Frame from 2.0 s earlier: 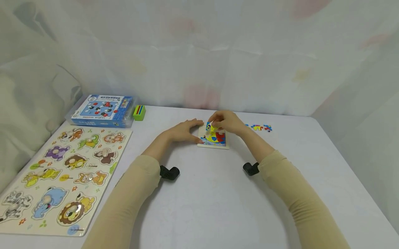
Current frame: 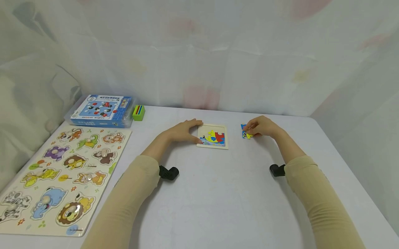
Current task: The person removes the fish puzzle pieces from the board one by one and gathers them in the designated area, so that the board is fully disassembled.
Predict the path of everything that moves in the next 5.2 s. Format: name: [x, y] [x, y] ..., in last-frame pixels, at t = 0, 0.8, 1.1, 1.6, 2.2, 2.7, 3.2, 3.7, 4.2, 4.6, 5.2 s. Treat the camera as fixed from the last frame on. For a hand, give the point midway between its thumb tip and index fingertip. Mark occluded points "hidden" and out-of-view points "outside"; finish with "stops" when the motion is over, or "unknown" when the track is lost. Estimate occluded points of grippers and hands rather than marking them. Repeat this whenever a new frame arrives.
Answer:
right hand: [242, 132] [242, 132] [242, 129] [230, 126] [212, 130] [207, 135] stops

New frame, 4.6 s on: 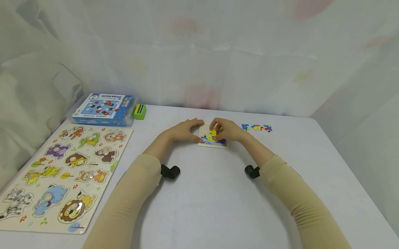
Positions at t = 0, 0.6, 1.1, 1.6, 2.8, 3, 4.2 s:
yellow fish body puzzle piece: [213, 133] [214, 132] [214, 132] [214, 131] [242, 123] [250, 125] [259, 135]
right hand: [208, 134] [208, 134] [209, 134] [208, 132] [238, 123] [245, 124] [256, 131]

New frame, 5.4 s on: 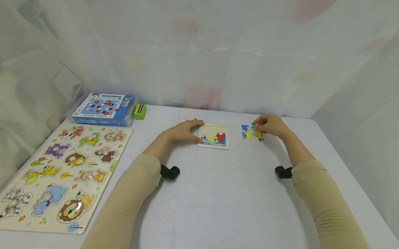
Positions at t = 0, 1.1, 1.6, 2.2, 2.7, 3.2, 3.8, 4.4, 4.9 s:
red fish tail puzzle piece: [221, 136] [221, 136] [220, 136] [221, 135] [221, 135] [221, 135] [221, 133] [235, 125] [253, 125]
right hand: [250, 128] [216, 133] [215, 136] [215, 137] [215, 136] [215, 136] [215, 133] [229, 121] [247, 123]

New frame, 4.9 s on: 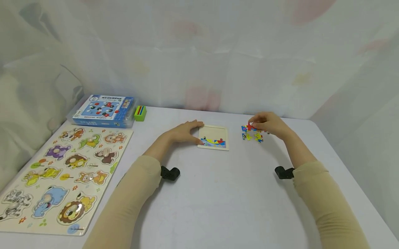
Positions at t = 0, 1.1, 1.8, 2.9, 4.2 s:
red fish tail puzzle piece: [252, 127] [270, 134] [270, 138] stops
right hand: [246, 124] [265, 131] [266, 135] [266, 131] [214, 132]

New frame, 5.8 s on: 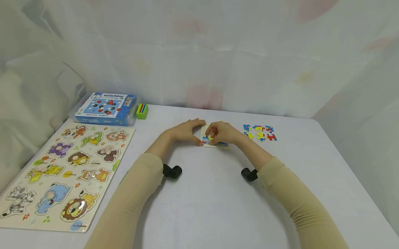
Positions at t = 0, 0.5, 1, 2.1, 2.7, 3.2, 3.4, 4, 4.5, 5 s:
light blue corner puzzle piece with red spot: [206, 140] [206, 139] [206, 139] [207, 137] [226, 132] [243, 135] [247, 137] [250, 143] stops
right hand: [204, 140] [204, 139] [204, 139] [204, 132] [223, 128] [240, 132] [244, 133] [247, 139] stops

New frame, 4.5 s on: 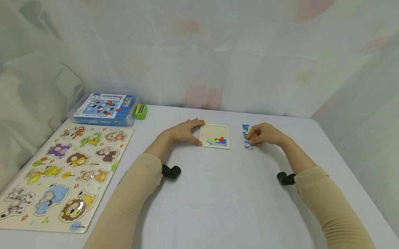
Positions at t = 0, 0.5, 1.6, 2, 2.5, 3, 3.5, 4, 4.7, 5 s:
right hand: [244, 142] [244, 142] [233, 135] [219, 136] [211, 139] stops

